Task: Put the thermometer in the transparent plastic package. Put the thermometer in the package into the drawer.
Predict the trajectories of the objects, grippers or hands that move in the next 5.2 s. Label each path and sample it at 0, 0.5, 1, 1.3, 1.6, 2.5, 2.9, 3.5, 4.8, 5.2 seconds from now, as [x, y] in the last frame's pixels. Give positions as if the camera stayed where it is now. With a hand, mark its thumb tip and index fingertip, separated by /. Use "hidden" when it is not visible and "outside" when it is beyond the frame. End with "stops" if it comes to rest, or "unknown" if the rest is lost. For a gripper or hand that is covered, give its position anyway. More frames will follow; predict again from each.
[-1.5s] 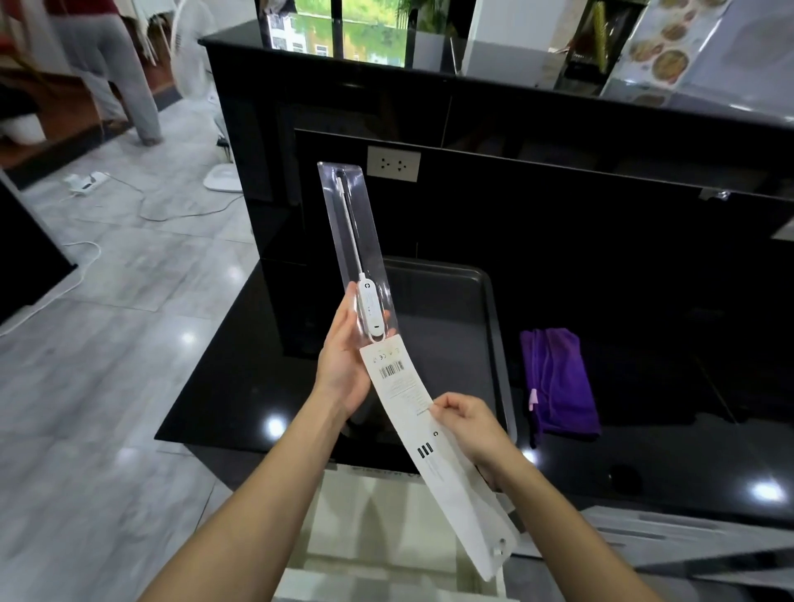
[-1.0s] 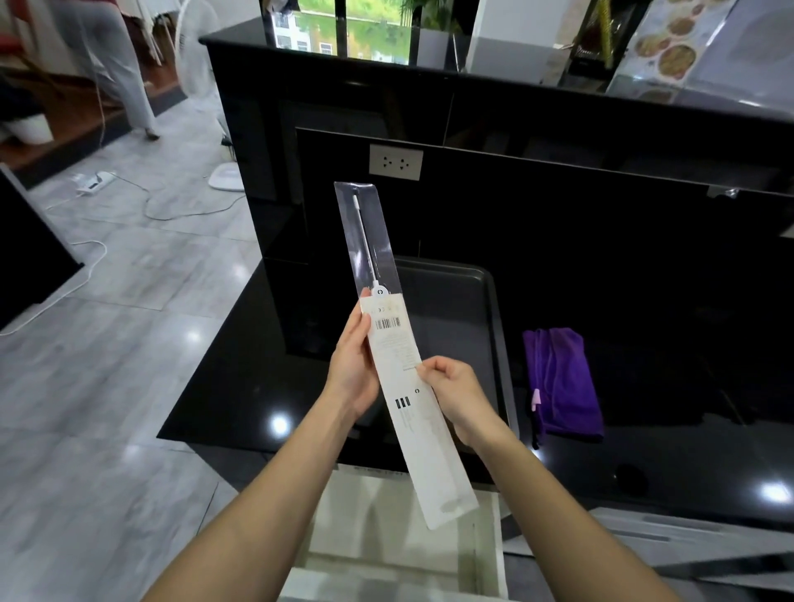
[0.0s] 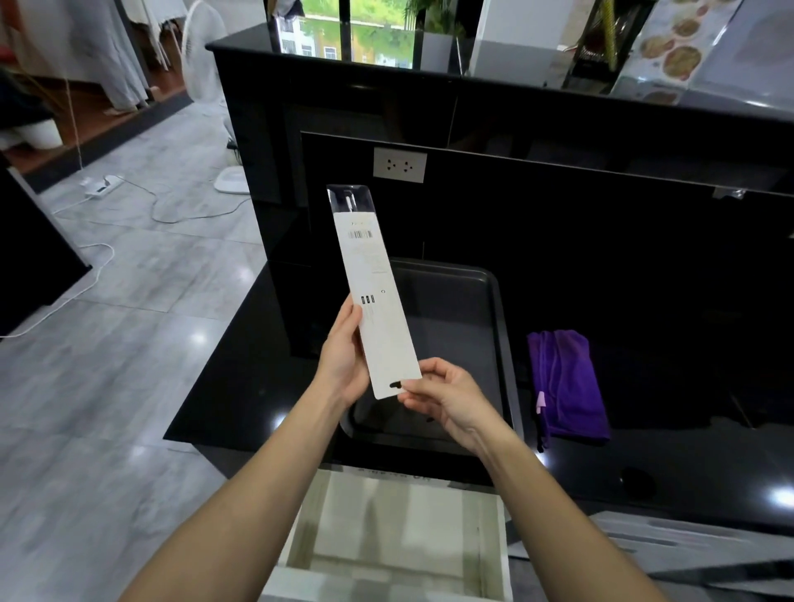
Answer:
digital thermometer in clear plastic package with white card: [373, 292] [384, 283] [379, 286] [368, 301] [370, 295] [377, 308] [392, 328] [393, 472] [399, 552] [405, 552]
left hand: [361, 306]/[373, 288] [375, 322]/[385, 301] [380, 314]/[379, 297] [380, 317]/[394, 308] [375, 318]/[390, 306] [385, 345]/[391, 345] [381, 360]/[391, 361] [349, 468]/[363, 465] [371, 534]/[376, 529] outside/[393, 583]
right hand: [403, 385]/[407, 375] [408, 356]/[413, 358] [419, 352]/[426, 360] [415, 374]/[409, 362] [431, 367]/[433, 356] [450, 365]/[445, 362] [506, 402]/[504, 384] [525, 479]/[536, 453] [517, 484]/[531, 452] [515, 487]/[530, 454]

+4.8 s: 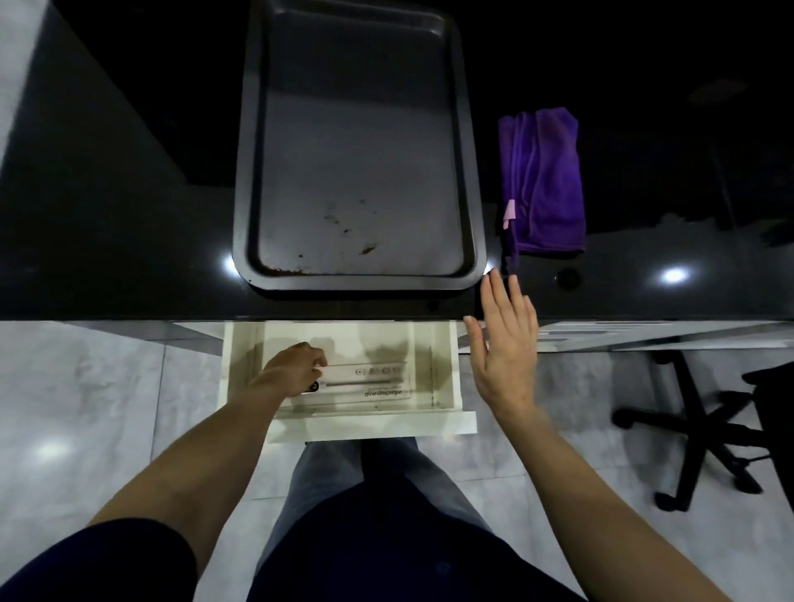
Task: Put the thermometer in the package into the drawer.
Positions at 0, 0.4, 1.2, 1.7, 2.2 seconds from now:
white drawer: [345, 379] [342, 385] [345, 342] [345, 341] [343, 333]
left hand: [319, 370]/[324, 364] [336, 446]/[344, 412] [323, 364]/[353, 342] [321, 398]/[346, 344] [348, 388]/[350, 323]

